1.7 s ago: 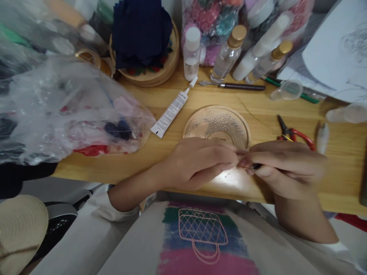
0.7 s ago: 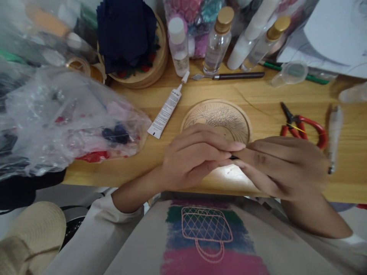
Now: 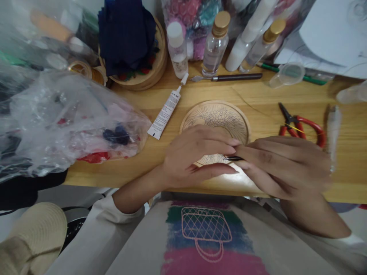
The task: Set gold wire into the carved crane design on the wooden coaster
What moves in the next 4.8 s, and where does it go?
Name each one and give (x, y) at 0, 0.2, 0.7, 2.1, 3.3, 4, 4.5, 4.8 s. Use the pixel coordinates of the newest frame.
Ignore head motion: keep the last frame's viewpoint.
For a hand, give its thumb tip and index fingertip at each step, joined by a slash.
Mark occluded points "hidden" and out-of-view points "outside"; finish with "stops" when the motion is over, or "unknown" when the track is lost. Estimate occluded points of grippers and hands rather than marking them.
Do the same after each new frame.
black tweezers: (235, 158) (239, 160) (256, 141) (259, 143) (262, 144) (253, 141) (258, 136) (243, 152)
thin gold wire: hidden hidden (231, 150) (228, 148) (225, 138) (223, 139) (226, 151) (229, 157)
left hand: (237, 168)/(237, 160) (231, 164)/(233, 160) (225, 150)/(226, 154) (222, 148)/(225, 157) (216, 139)/(217, 145) (219, 143)/(219, 148) (237, 150)/(220, 157) (231, 154)/(223, 166)
right hand: (238, 158)/(228, 157) (237, 162)/(229, 161) (249, 146)/(238, 145) (225, 151)/(233, 149) (232, 143)/(228, 138) (225, 141)/(228, 142) (258, 139)/(243, 151) (240, 157)/(224, 156)

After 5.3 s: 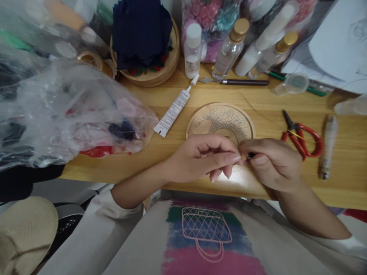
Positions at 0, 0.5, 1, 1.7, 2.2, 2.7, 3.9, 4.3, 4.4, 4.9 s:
black tweezers: (251, 156) (251, 157) (247, 171) (244, 180) (261, 170) (264, 148) (262, 143) (262, 142) (264, 143) (259, 144)
thin gold wire: (243, 160) (244, 162) hidden hidden (250, 165) (240, 154) (233, 144) (234, 145) (235, 145) (232, 145)
left hand: (247, 156)/(236, 166) (249, 158)/(236, 167) (244, 176)/(235, 181) (245, 183)/(230, 187) (251, 175)/(245, 182) (246, 159)/(246, 171) (232, 147)/(231, 151) (235, 148)/(233, 156) (236, 149)/(235, 156) (237, 149)/(229, 158)
right hand: (251, 158)/(236, 161) (249, 157)/(239, 166) (247, 175)/(241, 177) (234, 181)/(240, 179) (265, 171)/(247, 172) (267, 147)/(246, 154) (230, 146)/(239, 146) (230, 145)/(238, 146) (231, 146)/(240, 147) (229, 150)/(238, 152)

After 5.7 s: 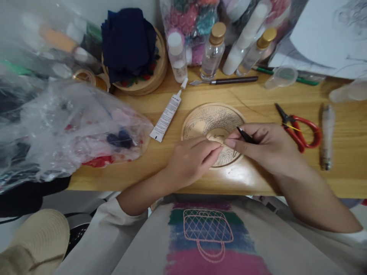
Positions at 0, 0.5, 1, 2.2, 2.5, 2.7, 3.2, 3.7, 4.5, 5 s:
black tweezers: (247, 137) (256, 138) (260, 140) (256, 141) (254, 143) (249, 143) (248, 142) (251, 144) stops
thin gold wire: (223, 143) (227, 146) (228, 149) (226, 147) (225, 149) (226, 152) (228, 153) (226, 153) stops
left hand: (219, 147)/(218, 151) (233, 148)/(223, 154) (234, 151)/(225, 157) (235, 155)/(227, 155) (231, 155)/(226, 155) (227, 157)/(225, 156) (227, 160)/(227, 159) (233, 159)/(227, 159) (234, 161)/(227, 161) (229, 155)/(227, 158)
right hand: (220, 147)/(225, 146) (225, 149)/(233, 149) (227, 153)/(232, 148) (227, 146)/(233, 147) (225, 149)/(233, 148) (224, 151)/(234, 153) (229, 153)/(235, 156) (224, 159)/(230, 153) stops

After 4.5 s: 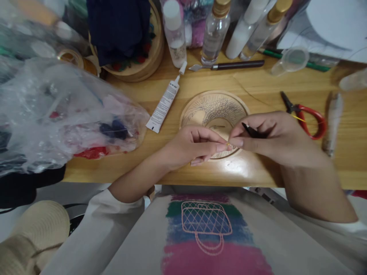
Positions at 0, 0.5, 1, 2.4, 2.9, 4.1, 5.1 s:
black tweezers: (254, 132) (254, 135) (262, 125) (256, 128) (260, 128) (263, 127) (261, 140)
thin gold wire: (227, 144) (226, 142) (228, 131) (223, 131) (225, 130) (227, 129) (227, 141)
left hand: (235, 152)/(228, 151) (229, 145)/(228, 149) (222, 137)/(219, 140) (212, 134)/(219, 135) (214, 133)/(217, 132) (213, 135)/(219, 134) (217, 142)/(224, 143)
right hand: (226, 149)/(232, 144) (224, 147)/(232, 145) (230, 133)/(235, 136) (224, 138)/(238, 142) (226, 136)/(239, 139) (231, 135)/(239, 137) (234, 147)/(232, 149)

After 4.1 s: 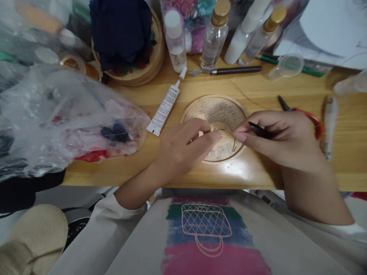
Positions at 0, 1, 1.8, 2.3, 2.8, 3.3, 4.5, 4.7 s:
black tweezers: (261, 131) (260, 144) (255, 145) (255, 147) (259, 144) (263, 148) (264, 146) (261, 125)
thin gold wire: (227, 133) (227, 145) (229, 148) (231, 150) (232, 146) (229, 141) (228, 138) (217, 130)
left hand: (214, 138)/(219, 137) (217, 145)/(224, 147) (220, 148)/(225, 152) (220, 147)/(223, 153) (220, 145)/(226, 147) (217, 144)/(224, 144) (216, 141)/(224, 142) (207, 131)/(210, 134)
right hand: (230, 139)/(238, 140) (233, 150)/(232, 152) (235, 149)/(235, 157) (234, 151)/(237, 158) (238, 146)/(239, 156) (234, 147)/(229, 144) (233, 143)/(231, 142) (234, 129)/(235, 126)

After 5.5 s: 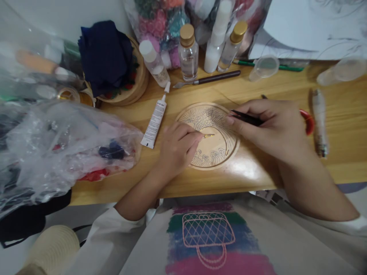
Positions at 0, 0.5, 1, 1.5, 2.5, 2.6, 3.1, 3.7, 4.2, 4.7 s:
black tweezers: (248, 118) (234, 134) (230, 140) (228, 141) (230, 133) (230, 133) (231, 134) (235, 132) (234, 134) (233, 137)
left hand: (200, 136)/(202, 139) (200, 136)/(203, 139) (202, 141)/(205, 142) (201, 141)/(204, 142) (200, 137)/(202, 141) (200, 137)/(203, 140) (199, 139)/(201, 140) (206, 147)/(211, 143) (207, 148)/(210, 144) (202, 148)/(206, 146)
right hand: (225, 122)/(228, 123) (217, 139)/(211, 132) (216, 140)/(208, 143) (216, 140)/(206, 141) (215, 137)/(212, 137) (214, 137)/(214, 139) (212, 139)/(216, 141) (210, 144)/(234, 149) (207, 146)/(225, 148) (212, 145)/(223, 149)

